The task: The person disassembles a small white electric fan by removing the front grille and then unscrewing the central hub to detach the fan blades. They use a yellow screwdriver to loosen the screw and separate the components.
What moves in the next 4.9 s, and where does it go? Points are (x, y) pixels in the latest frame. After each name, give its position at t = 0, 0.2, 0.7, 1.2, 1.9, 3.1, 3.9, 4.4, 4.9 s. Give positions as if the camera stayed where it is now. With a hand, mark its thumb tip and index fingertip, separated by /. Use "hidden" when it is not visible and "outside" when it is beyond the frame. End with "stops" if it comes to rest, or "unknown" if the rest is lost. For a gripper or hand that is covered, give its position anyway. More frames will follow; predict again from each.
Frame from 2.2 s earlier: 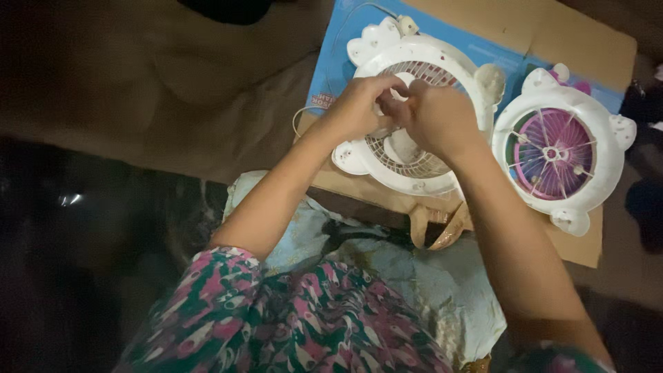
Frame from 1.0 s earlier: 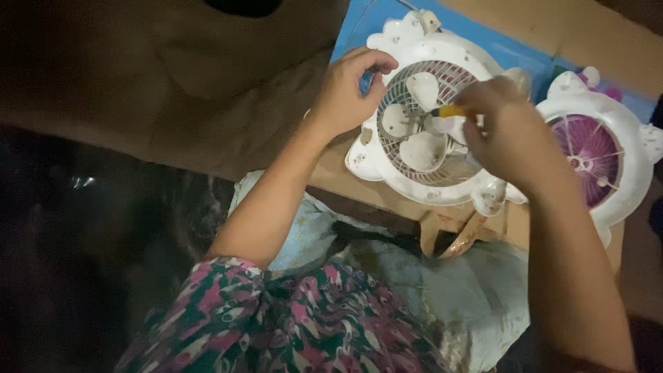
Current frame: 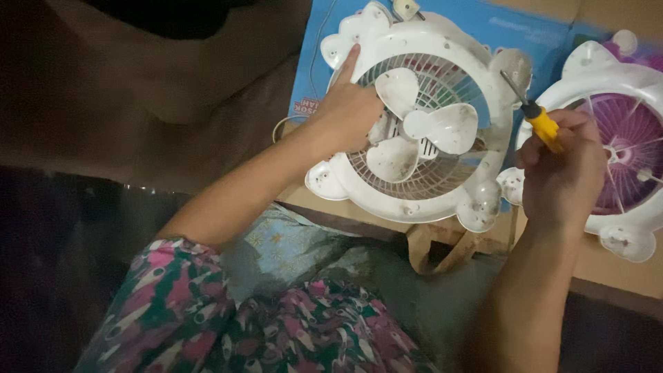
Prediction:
yellow screwdriver: (538, 118) (529, 121) (518, 123) (505, 124) (498, 125) (463, 138) (531, 127) (581, 127) (587, 120)
left hand: (362, 132)/(378, 109) (361, 135)/(377, 112) (359, 136)/(366, 113) (358, 136)/(364, 122) (357, 140)/(362, 128) (370, 120)/(379, 116) (369, 146)/(388, 106) (365, 144)/(379, 113) (369, 134)/(384, 112)
right hand: (568, 138)/(553, 133) (560, 139)/(545, 133) (551, 135)/(530, 128) (536, 135)/(519, 130) (528, 134)/(511, 129) (424, 160)/(436, 158) (498, 145)/(500, 143) (534, 140)/(536, 140) (589, 127)/(543, 135)

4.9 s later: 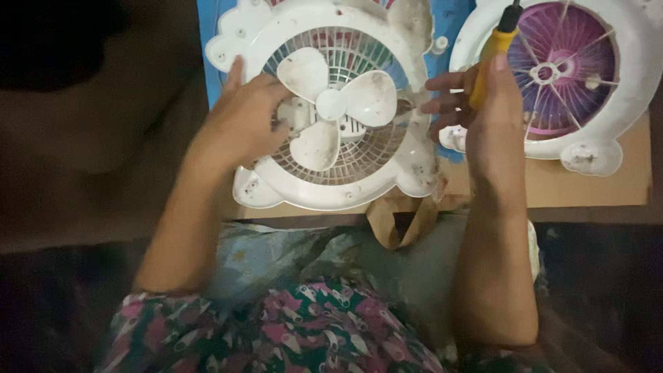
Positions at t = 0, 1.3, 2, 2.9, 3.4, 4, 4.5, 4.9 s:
yellow screwdriver: (497, 50) (331, 118) (325, 117) (307, 107) (295, 100) (288, 100) (283, 99) (296, 105)
white fan body with blades: (331, 105) (343, 100) (343, 101) (327, 97) (327, 96) (318, 95) stops
left hand: (285, 126)/(294, 96) (279, 107)/(285, 90) (277, 105)/(285, 89) (271, 98)/(277, 69) (319, 101)/(308, 79) (313, 107)/(307, 93) (318, 109)/(308, 82) (297, 98)/(293, 65)
right hand: (499, 59)/(459, 78) (336, 131)/(340, 102) (327, 123)/(351, 113) (270, 112)/(274, 106) (271, 20)/(286, 39) (253, 60)/(291, 97) (291, 6)/(306, 56) (318, 9)/(338, 66)

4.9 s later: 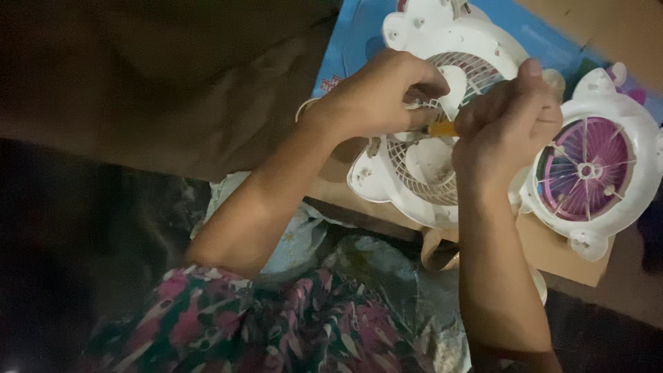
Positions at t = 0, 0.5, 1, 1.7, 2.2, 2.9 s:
yellow screwdriver: (440, 128) (421, 126) hidden hidden (413, 110) (419, 108)
white fan body with blades: (452, 126) (447, 125) (447, 128) (447, 126) (438, 128) (440, 125)
left hand: (431, 119)/(443, 88) (417, 136)/(425, 123) (416, 131)/(415, 118) (428, 129)/(424, 106) (421, 132)/(421, 108) (421, 123)/(428, 101)
right hand: (537, 67)/(510, 119) (466, 66)/(447, 118) (461, 60)/(443, 110) (471, 55)/(449, 97) (457, 66)/(441, 101) (465, 62)/(448, 97)

